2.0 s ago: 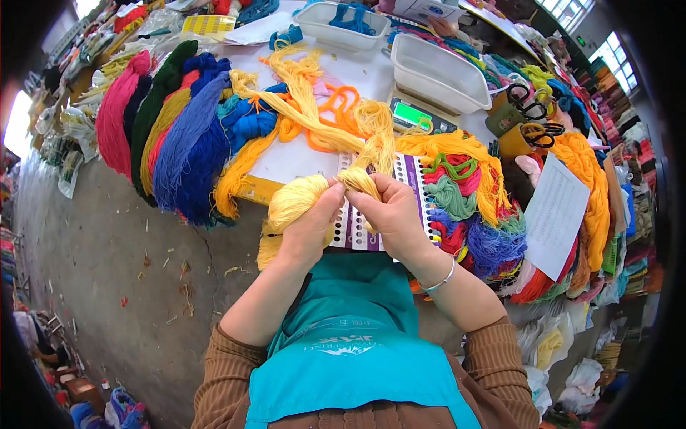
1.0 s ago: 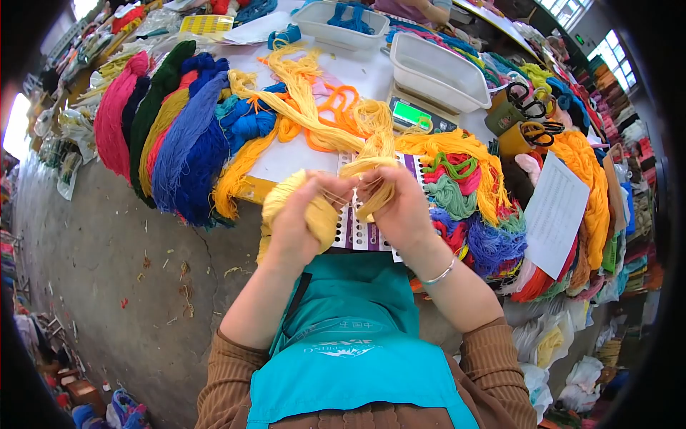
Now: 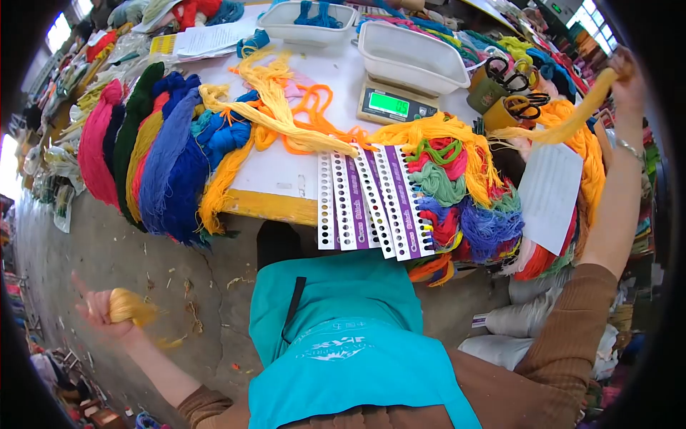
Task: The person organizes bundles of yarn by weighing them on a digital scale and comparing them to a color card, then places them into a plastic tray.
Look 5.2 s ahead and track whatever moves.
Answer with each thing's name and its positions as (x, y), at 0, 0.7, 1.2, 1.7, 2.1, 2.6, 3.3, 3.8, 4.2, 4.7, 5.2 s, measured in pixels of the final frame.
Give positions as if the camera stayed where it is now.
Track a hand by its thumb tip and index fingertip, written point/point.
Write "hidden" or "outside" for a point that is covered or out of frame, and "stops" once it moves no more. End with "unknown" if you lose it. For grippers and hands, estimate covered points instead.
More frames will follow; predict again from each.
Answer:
thick pale yellow yarn skein: (131, 308) (335, 174) (342, 155) (335, 157) (344, 152) (350, 155) (346, 156) (350, 151) (351, 153) (346, 154) (339, 151)
thin pale yellow yarn bundle: (573, 120) (485, 157) (478, 158) (476, 163) (475, 162) (476, 162) (476, 162) (478, 160) (479, 160) (478, 159) (474, 155)
purple and white thread card: (400, 202) (400, 202) (400, 202) (397, 204) (400, 207) (402, 208) (403, 210) (409, 211) (415, 214) (417, 214) (409, 211)
left hand: (84, 307)/(76, 276) (391, 172)/(390, 148) (383, 148)/(381, 157) (379, 148)/(377, 154) (383, 150)/(382, 159) (387, 151)/(385, 161) (378, 154)/(380, 158) (387, 154)/(387, 159) (387, 156)/(388, 162) (383, 147)/(384, 158) (368, 136)/(371, 150)

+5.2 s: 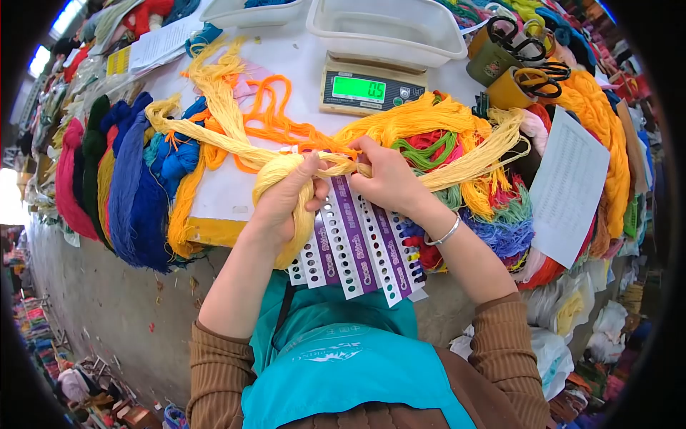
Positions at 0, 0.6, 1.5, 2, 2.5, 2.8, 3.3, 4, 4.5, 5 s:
thick pale yellow yarn skein: (279, 179) (287, 188) (280, 186) (192, 276) (257, 228) (263, 222) (270, 212) (275, 212) (242, 217) (218, 248)
thin pale yellow yarn bundle: (472, 164) (469, 163) (439, 165) (256, 204) (276, 174) (311, 186) (318, 185) (318, 184) (304, 190) (293, 199)
purple and white thread card: (383, 236) (379, 238) (385, 241) (346, 241) (347, 238) (348, 234) (348, 229) (347, 229) (347, 231) (346, 235)
left hand: (315, 153)/(324, 168) (335, 190)/(346, 179) (309, 186)/(312, 190) (158, 247)/(160, 222) (303, 214)/(295, 191) (311, 214)/(307, 189) (318, 210)/(316, 185) (315, 205)/(315, 180) (275, 212)/(272, 191) (260, 225)/(255, 223)
right hand: (355, 175)/(355, 151) (334, 180)/(337, 156) (338, 165)/(336, 151) (351, 189)/(337, 154) (340, 184)/(337, 173) (354, 178)/(352, 171) (362, 170)/(363, 162) (353, 178)/(351, 167) (348, 180)/(347, 172) (338, 186)/(328, 179)

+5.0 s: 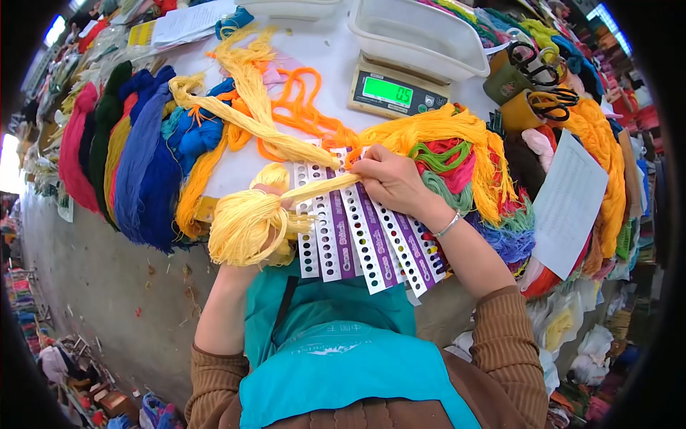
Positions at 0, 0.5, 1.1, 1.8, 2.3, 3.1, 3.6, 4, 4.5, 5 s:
thick pale yellow yarn skein: (244, 225) (160, 180) (98, 287) (164, 353) (111, 347) (200, 312) (218, 326) (231, 340) (389, 403) (527, 348)
thin pale yellow yarn bundle: (311, 190) (233, 100) (260, 122) stops
purple and white thread card: (367, 227) (381, 221) (387, 204) stops
left hand: (293, 205)/(286, 203) (115, 92)/(129, 82) (111, 281)/(80, 217) (187, 347)/(191, 337) (109, 310)/(89, 277) (218, 309)/(216, 282) (189, 340)/(172, 314) (218, 346)/(200, 314) outside/(440, 364) (466, 281)/(484, 250)
right hand: (364, 179)/(356, 171) (365, 152)/(370, 147) (161, 315)/(122, 258) (167, 343)/(151, 334) (181, 303)/(176, 295) (217, 338)/(197, 290) (235, 291)/(251, 297) (238, 355)/(228, 306) (367, 421)/(341, 350) (527, 357)/(534, 333)

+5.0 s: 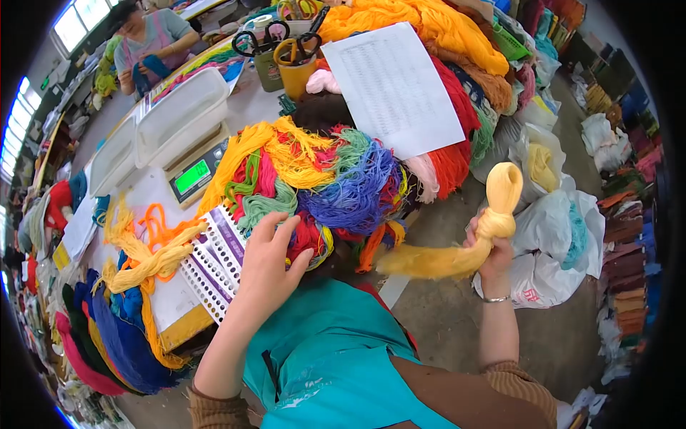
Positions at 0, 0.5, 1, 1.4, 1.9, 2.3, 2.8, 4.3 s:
thick pale yellow yarn skein: (488, 231) (416, 248) (374, 255) (368, 243) (443, 241) (456, 230) (436, 222) (363, 250)
periwinkle blue yarn skein: (116, 338) (116, 338) (116, 338) (116, 338) (116, 338) (116, 338) (116, 338) (103, 329)
left hand: (308, 255)/(295, 221) (301, 240)/(289, 211) (301, 240)/(290, 209) (301, 238)/(289, 206) (302, 237)/(294, 208) (302, 237)/(294, 209) (301, 238)/(294, 208) (82, 324)/(81, 324)
right hand: (496, 238)/(481, 212) (424, 246)/(416, 239) (381, 245)/(372, 242) (389, 215)/(376, 212) (436, 238)/(435, 232) (438, 228)/(437, 219) (408, 215)/(408, 212) (384, 260)/(383, 255)

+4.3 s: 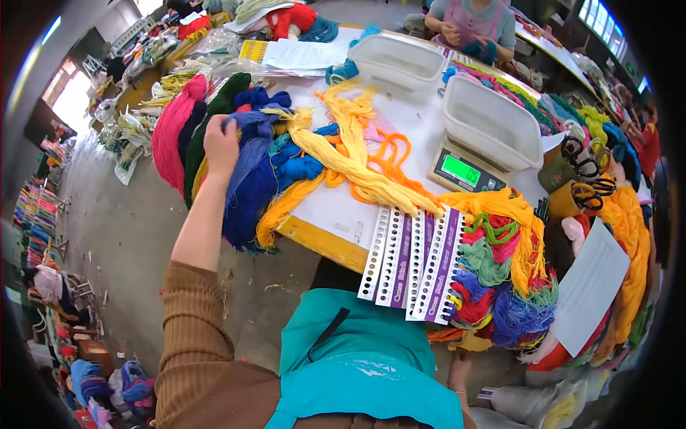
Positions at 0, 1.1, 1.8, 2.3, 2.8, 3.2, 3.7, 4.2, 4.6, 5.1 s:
periwinkle blue yarn skein: (249, 150) (238, 261) (240, 239) (275, 269) (223, 301) (239, 305) (301, 282) (326, 247) stops
left hand: (233, 120)/(231, 119) (197, 260)/(208, 258) (146, 250)/(150, 250) (248, 306)/(296, 331) (160, 290)/(171, 304) (199, 266)/(217, 273) (279, 238)/(289, 239) (333, 222)/(338, 225) stops
right hand: (456, 354)/(459, 350) (280, 269)/(275, 248) (316, 249)/(314, 247) (266, 253)/(263, 249) (267, 300)/(255, 278) (259, 337)/(253, 307) (458, 257)/(469, 241) (463, 261)/(472, 245) stops

